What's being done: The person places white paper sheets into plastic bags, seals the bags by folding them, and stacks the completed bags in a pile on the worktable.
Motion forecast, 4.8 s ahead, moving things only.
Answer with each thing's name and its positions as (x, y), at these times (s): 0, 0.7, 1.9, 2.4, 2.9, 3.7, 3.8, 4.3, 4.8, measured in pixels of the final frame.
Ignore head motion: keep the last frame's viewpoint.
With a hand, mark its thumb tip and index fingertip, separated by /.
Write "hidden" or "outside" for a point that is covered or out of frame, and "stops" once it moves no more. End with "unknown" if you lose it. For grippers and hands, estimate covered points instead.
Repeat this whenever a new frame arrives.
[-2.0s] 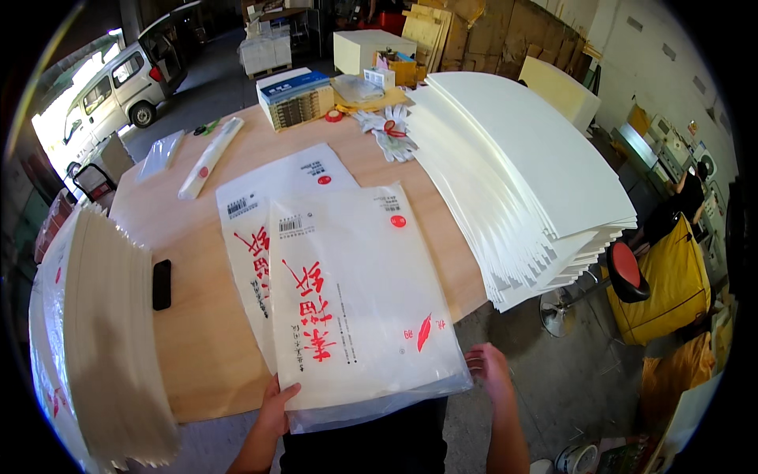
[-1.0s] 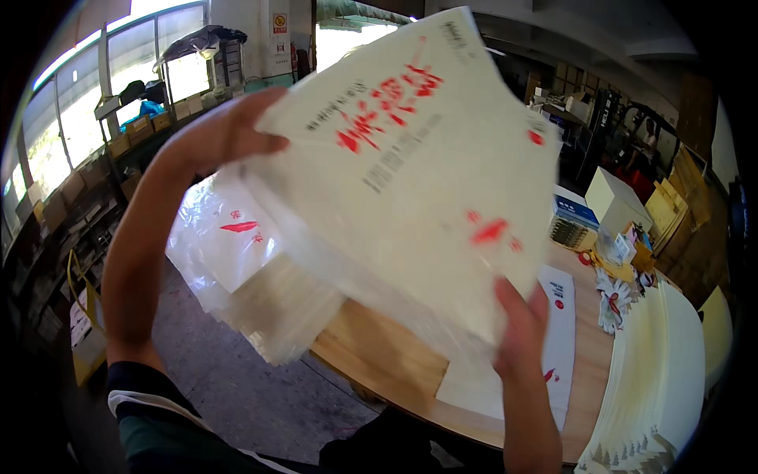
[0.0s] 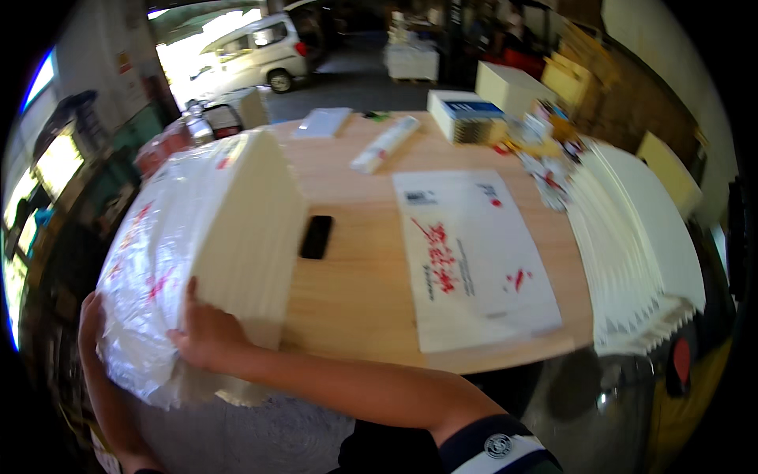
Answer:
printed plastic bag filled with paper: (160, 243) (164, 223) (170, 221) stops
clear plastic bag with red lettering: (471, 256) (471, 256) (528, 256) (523, 256) (509, 269) (519, 292) (515, 295) (525, 319) (532, 309)
left hand: (105, 302)/(109, 293) (90, 301)/(88, 291) (474, 330)/(471, 329) (475, 324)/(473, 317) (455, 274)/(452, 264) (478, 364)/(493, 304) (473, 356)/(482, 314) (447, 358)/(449, 306) (449, 330)/(446, 311)
right hand: (176, 332)/(199, 278) (188, 324)/(210, 264) (523, 324)/(525, 310) (480, 322)/(477, 323) (505, 321)/(508, 313) (521, 321)/(526, 306) (518, 329)/(522, 314) (534, 334)/(543, 321) (549, 333)/(557, 320)

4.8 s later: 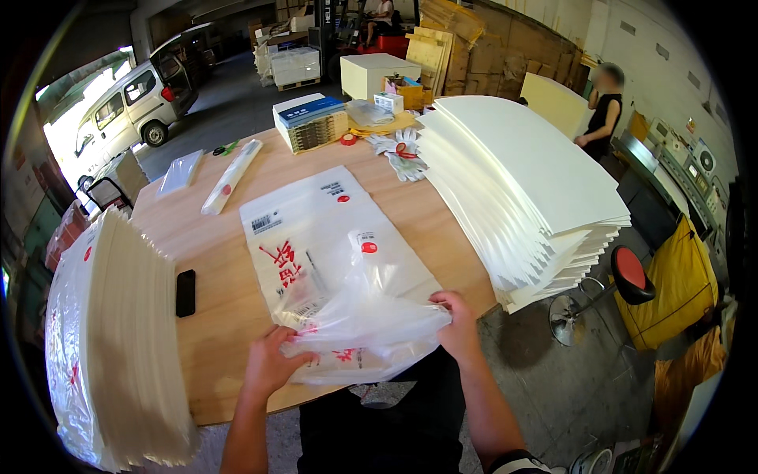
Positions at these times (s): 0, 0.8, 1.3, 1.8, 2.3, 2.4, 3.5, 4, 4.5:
clear plastic bag with red lettering: (359, 314) (339, 288) (326, 273) (332, 260) (336, 225) (336, 241) (373, 250) stops
left hand: (305, 351)/(293, 334) (279, 303)/(275, 298) (246, 294)/(245, 293) (274, 303)/(271, 292) (250, 222)/(260, 199) (265, 222)/(275, 206) (344, 227)/(359, 209) (447, 298)/(473, 245) (482, 348)/(494, 311)
right hand: (426, 318)/(430, 302) (383, 274)/(383, 268) (392, 267)/(391, 254) (392, 266)/(392, 254) (378, 279)/(386, 280) (383, 293)/(390, 292) (427, 279)/(436, 269) (569, 246)/(578, 229) (557, 228)/(555, 218)

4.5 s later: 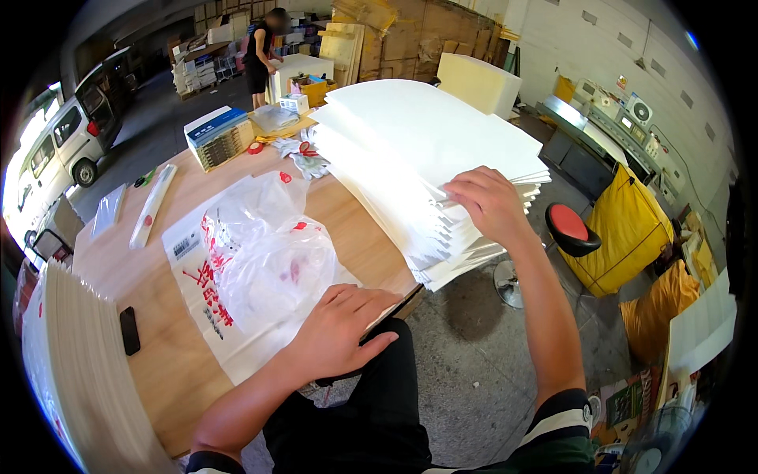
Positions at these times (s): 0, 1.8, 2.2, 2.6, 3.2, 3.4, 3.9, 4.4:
clear plastic bag with red lettering: (268, 251) (268, 251) (268, 251) (268, 251) (268, 264) (267, 271) (285, 252) (277, 272)
bundle of white paper sheets: (432, 133) (447, 237) (469, 250) (462, 277) (329, 311) (319, 307) (291, 276) (288, 281)
left hand: (392, 334)/(396, 295) (420, 387)/(397, 334) (411, 401)/(379, 338) (318, 362)/(266, 337) (290, 333)/(279, 306) (331, 364)/(338, 332) (290, 394)/(297, 374) (300, 399)/(309, 385)
right hand: (458, 197)/(454, 187) (424, 365)/(419, 348) (443, 366)/(443, 352) (479, 381)/(485, 362) (419, 381)/(420, 357) (410, 363)/(408, 342) (336, 310)/(333, 295) (314, 285)/(314, 267)

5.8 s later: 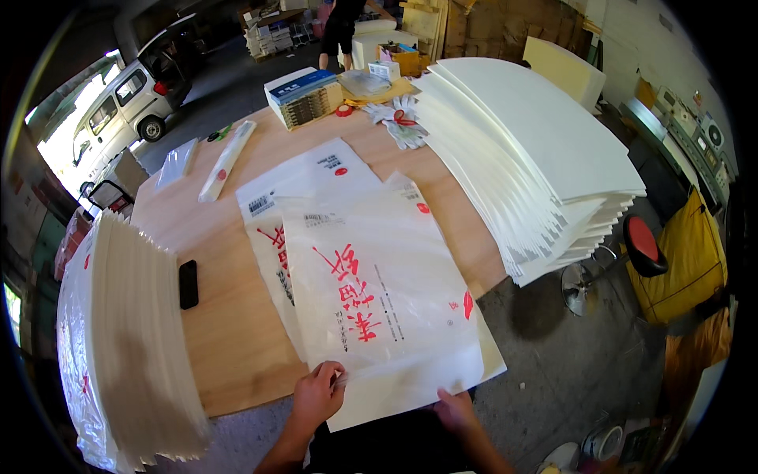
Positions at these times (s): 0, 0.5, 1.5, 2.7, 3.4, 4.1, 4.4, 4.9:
clear plastic bag with red lettering: (379, 278) (384, 263) (382, 276) (395, 270) (388, 272) stops
bundle of white paper sheets: (385, 302) (385, 286) (382, 283) (394, 274) stops
left hand: (339, 380)/(338, 373) (323, 384)/(324, 378) (322, 395)/(318, 391) (418, 363)/(420, 346) (375, 343)/(376, 317) (410, 387)/(416, 371) (398, 333)/(396, 307) (382, 350)/(378, 323)
right hand: (444, 385)/(437, 367) (436, 364)/(439, 345) (420, 344)/(420, 327) (430, 342)/(425, 328) (444, 325)/(436, 316) (474, 335)/(469, 311) (489, 330)/(495, 325) (516, 340)/(520, 335)

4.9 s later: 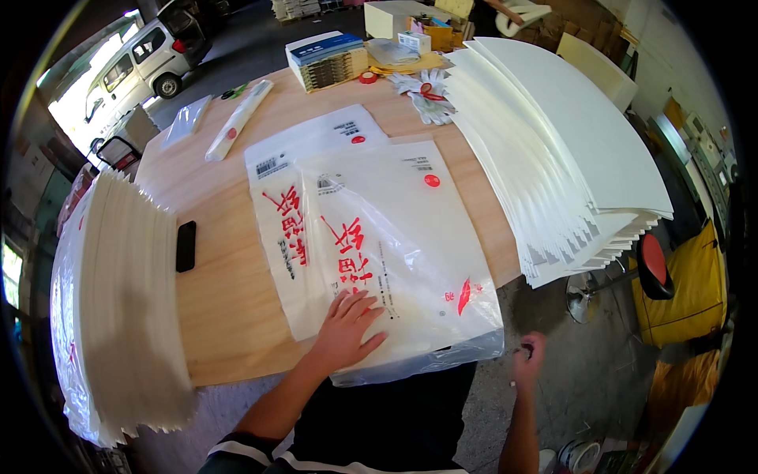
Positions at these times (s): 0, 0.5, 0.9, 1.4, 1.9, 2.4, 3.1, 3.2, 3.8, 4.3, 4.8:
clear plastic bag with red lettering: (397, 255) (385, 258) (387, 263) (369, 271) (209, 290) (43, 303) (64, 318) (63, 320) (57, 303) stops
bundle of white paper sheets: (397, 257) (392, 256) (394, 261) (379, 263) (222, 280) (45, 300) (68, 315) (66, 317) hidden hidden hidden
clear plastic bag with red lettering: (290, 196) (290, 196) (290, 196) (290, 196) (290, 196) (290, 196) (290, 196) (290, 196) (290, 196) (351, 216) (343, 201)
left hand: (381, 337)/(380, 307) (342, 374)/(318, 353) (323, 388)/(323, 380) (342, 341)/(328, 322) (156, 388)/(127, 325) unknown
right hand: (518, 342)/(523, 338) (489, 304)/(483, 298) (492, 312)/(486, 303) (498, 316)/(493, 285) (419, 338)/(422, 291) (65, 334)/(71, 313) (91, 380)/(91, 334) (93, 384)/(89, 336) (386, 300)/(385, 280) (399, 301)/(403, 278) (428, 254)/(421, 246)

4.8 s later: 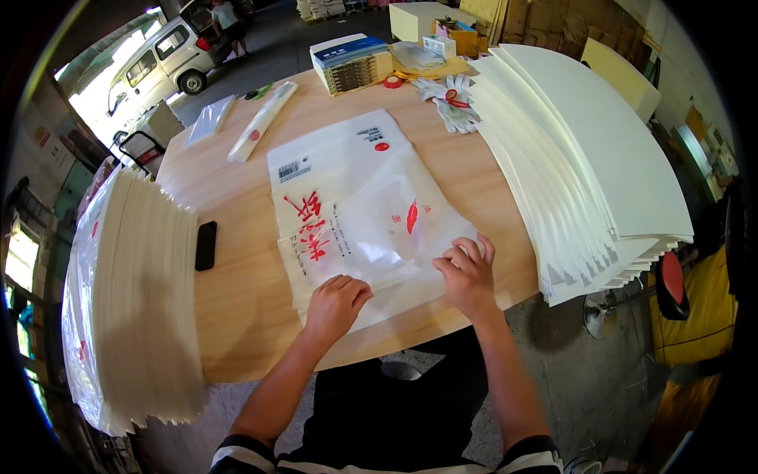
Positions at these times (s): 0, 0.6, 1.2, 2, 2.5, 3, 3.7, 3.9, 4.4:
clear plastic bag with red lettering: (361, 213) (346, 212) (310, 256) (353, 251) (355, 222) (355, 230) (572, 396) stops
bundle of white paper sheets: (610, 133) (610, 133) (610, 133) (610, 133) (610, 133) (610, 133) (610, 133) (620, 140) (584, 235)
left hand: (370, 294)/(364, 291) (368, 286)/(360, 287) (330, 302)/(339, 287) (283, 237)/(286, 222) (259, 208)/(254, 200) (246, 233)/(239, 221) (403, 266)/(426, 206) (448, 304)/(475, 266) (524, 202)/(537, 212)
right hand: (444, 268)/(437, 259) (387, 281)/(385, 281) (442, 297)/(439, 279) (486, 246)/(490, 235) (433, 211)/(425, 200) (417, 252)/(419, 245) (600, 236)/(613, 214) (604, 228)/(606, 214) (494, 389)/(505, 371)

